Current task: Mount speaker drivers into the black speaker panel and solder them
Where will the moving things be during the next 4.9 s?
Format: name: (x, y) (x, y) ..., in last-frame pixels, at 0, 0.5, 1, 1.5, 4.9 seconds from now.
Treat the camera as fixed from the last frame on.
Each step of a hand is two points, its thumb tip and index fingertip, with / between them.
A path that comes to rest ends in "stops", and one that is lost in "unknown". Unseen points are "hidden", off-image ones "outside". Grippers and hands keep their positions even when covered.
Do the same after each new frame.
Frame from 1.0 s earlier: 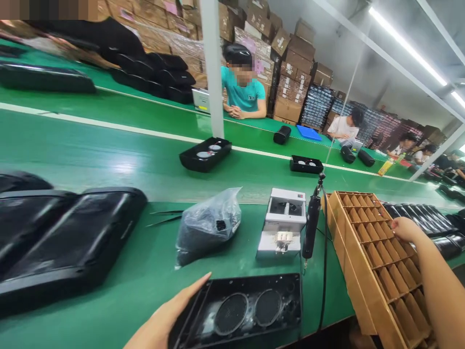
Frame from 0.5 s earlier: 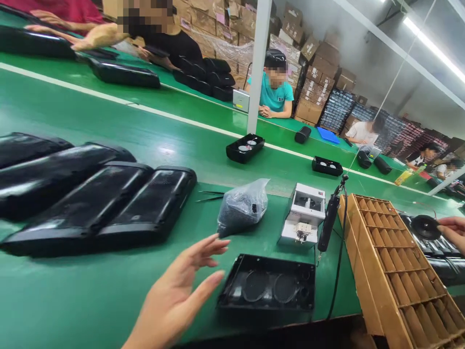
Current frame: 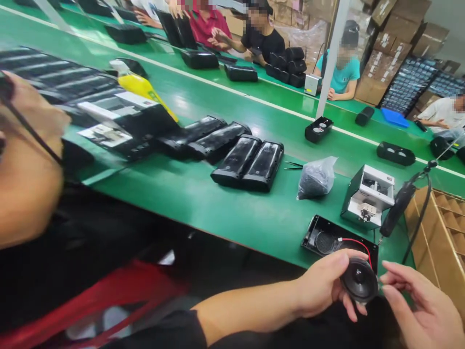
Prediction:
black speaker panel: (340, 245) (340, 245) (335, 247) (335, 246) (327, 249)
round speaker driver with red wire: (360, 280) (354, 293) hidden hidden (337, 246)
left hand: (348, 258)/(368, 262) (345, 263)/(354, 277) (331, 268)/(329, 225) (328, 271)/(327, 233) (334, 260)/(337, 245)
right hand: (387, 285)/(380, 268) (362, 320)/(360, 276) unknown

